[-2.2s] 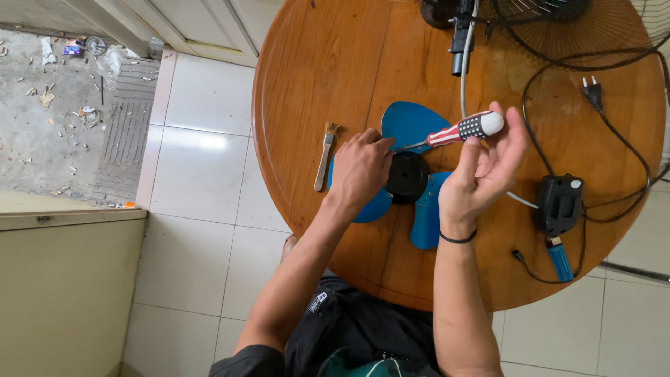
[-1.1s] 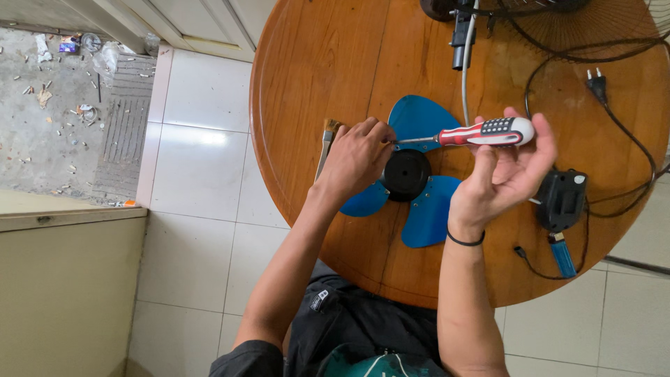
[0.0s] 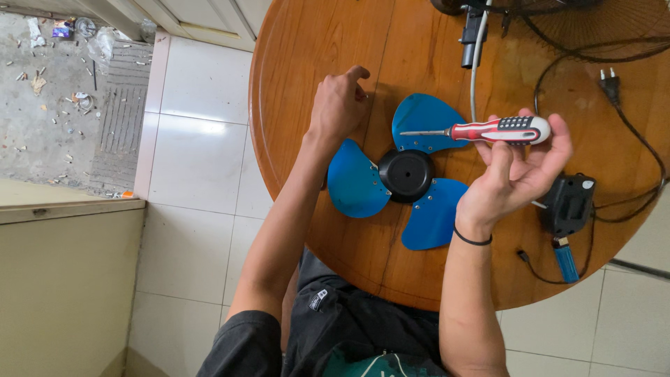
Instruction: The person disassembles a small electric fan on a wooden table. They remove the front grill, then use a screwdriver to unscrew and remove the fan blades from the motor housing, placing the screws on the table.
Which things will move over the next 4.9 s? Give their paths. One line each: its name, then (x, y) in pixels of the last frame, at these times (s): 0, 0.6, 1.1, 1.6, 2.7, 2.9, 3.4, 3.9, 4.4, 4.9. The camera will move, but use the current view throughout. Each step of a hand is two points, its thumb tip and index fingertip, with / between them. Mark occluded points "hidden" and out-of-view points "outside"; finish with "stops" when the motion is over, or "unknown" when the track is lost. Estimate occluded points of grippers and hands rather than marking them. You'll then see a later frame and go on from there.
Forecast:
stars-and-stripes screwdriver: (484, 131) (479, 139) (476, 132) (483, 133) (451, 112) (455, 109) (452, 115) (446, 119) (447, 124) (451, 116)
left hand: (357, 95)/(368, 70) (413, 183)/(382, 111) (415, 184)/(375, 117) (419, 186)/(379, 118) (419, 180)/(376, 116) (419, 179)/(375, 115) (415, 180)/(372, 116) stops
right hand: (503, 142)/(552, 120) (483, 146)/(533, 131) (481, 139)/(528, 121) (490, 141)/(536, 121) (455, 98)/(487, 74) (465, 107)/(502, 72) (466, 104)/(491, 78) (456, 97)/(475, 88) (465, 111)/(479, 93) (472, 113)/(486, 86)

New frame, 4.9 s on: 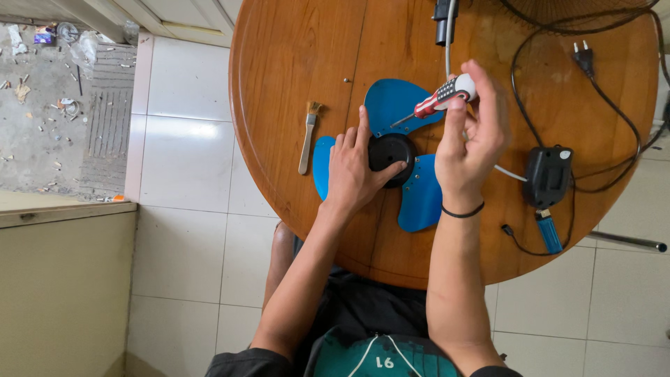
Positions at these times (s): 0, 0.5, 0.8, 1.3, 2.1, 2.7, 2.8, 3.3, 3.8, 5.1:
stars-and-stripes screwdriver: (435, 101) (445, 104) (442, 112) (451, 110) (445, 115) (447, 120) (447, 123) (439, 123) (436, 117) (442, 111)
right hand: (455, 96)/(467, 69) (458, 103)/(487, 77) (456, 91)/(481, 85) (472, 105)/(491, 84) (468, 106)/(490, 94) (466, 104)/(489, 100) (465, 101)/(487, 99) (464, 118)/(457, 106) (454, 108)/(463, 96) (456, 103)/(488, 79)

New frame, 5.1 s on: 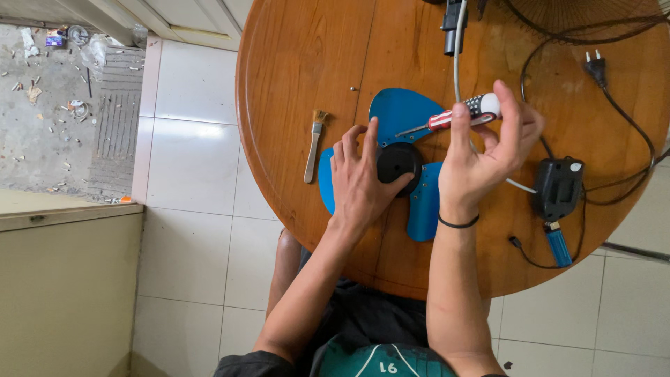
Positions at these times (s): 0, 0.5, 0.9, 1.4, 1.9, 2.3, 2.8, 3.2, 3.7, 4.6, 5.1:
stars-and-stripes screwdriver: (449, 117) (455, 114) (456, 117) (485, 123) (480, 120) (470, 120) (471, 122) (473, 122) (487, 117) (470, 117) (450, 112)
small silver screw: (396, 136) (400, 134) (401, 134) hidden hidden hidden hidden hidden hidden (349, 86) (349, 86)
left hand: (407, 178)/(372, 119) (395, 145)/(402, 127) (389, 137)/(390, 139) (397, 140)/(397, 135) (357, 111)/(356, 105) (344, 86)/(350, 74) (356, 86)/(360, 76) (354, 87)/(359, 81) (354, 87)/(358, 82) (417, 195)/(410, 140) (414, 191)/(408, 138)
right hand: (463, 109)/(496, 86) (451, 112)/(501, 89) (466, 130)/(515, 93) (502, 138)/(556, 108) (504, 130)/(551, 104) (494, 129)/(531, 103) (494, 135)/(531, 106) (497, 134)/(533, 107) (506, 128)/(553, 102) (481, 126)/(516, 97) (456, 98)/(487, 86)

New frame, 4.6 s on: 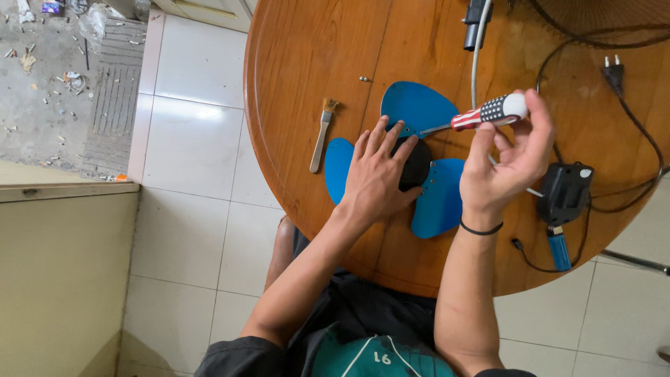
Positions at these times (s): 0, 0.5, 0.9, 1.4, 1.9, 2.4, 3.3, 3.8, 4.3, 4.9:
stars-and-stripes screwdriver: (477, 116) (458, 109) (469, 101) (458, 96) (458, 98) (461, 100) (462, 92) (465, 94) stops
left hand: (418, 191)/(414, 135) (415, 187)/(413, 133) (416, 182)/(413, 130) (409, 181)/(406, 128) stops
right hand: (487, 126)/(526, 98) (466, 96)/(498, 85) (481, 100)/(501, 76) (476, 80)/(486, 55) (472, 70)/(497, 46) (471, 70)/(488, 67) (480, 83)/(506, 53) (490, 79)/(514, 50) (483, 70)/(509, 45) (490, 62)/(510, 51)

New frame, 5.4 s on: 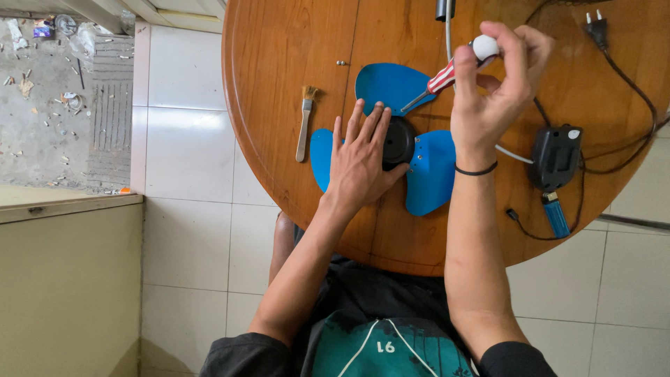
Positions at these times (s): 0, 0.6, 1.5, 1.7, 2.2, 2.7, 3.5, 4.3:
stars-and-stripes screwdriver: (448, 73) (434, 79) (445, 70) (446, 75) (444, 80) (445, 77) (451, 85) (456, 85)
right hand: (471, 47)/(483, 24) (441, 45)/(468, 35) (467, 54)/(480, 24) (450, 55)/(480, 31) (456, 58)/(481, 36) (462, 58)/(486, 32) (455, 75)/(495, 51) (459, 81)/(502, 59)

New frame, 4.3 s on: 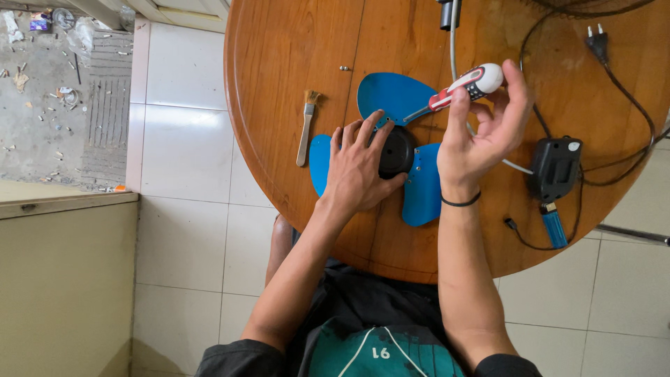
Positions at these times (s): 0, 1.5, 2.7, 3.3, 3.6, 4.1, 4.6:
stars-and-stripes screwdriver: (456, 92) (480, 127) (436, 115) (436, 120) (437, 124) (450, 122) (464, 122)
small silver screw: (404, 119) hidden hidden hidden hidden hidden (341, 70)
left hand: (403, 179)/(389, 122) (391, 126)/(385, 121) (363, 107)/(362, 100) (345, 70)/(360, 27) (344, 75)/(362, 26) (347, 69)/(356, 28) (376, 105)/(368, 104)
right hand: (460, 89)/(502, 68) (502, 117)/(538, 98) (453, 101)/(479, 75) (451, 107)/(477, 83) (454, 111)/(480, 86) (470, 108)/(497, 86) (490, 107)/(513, 81)

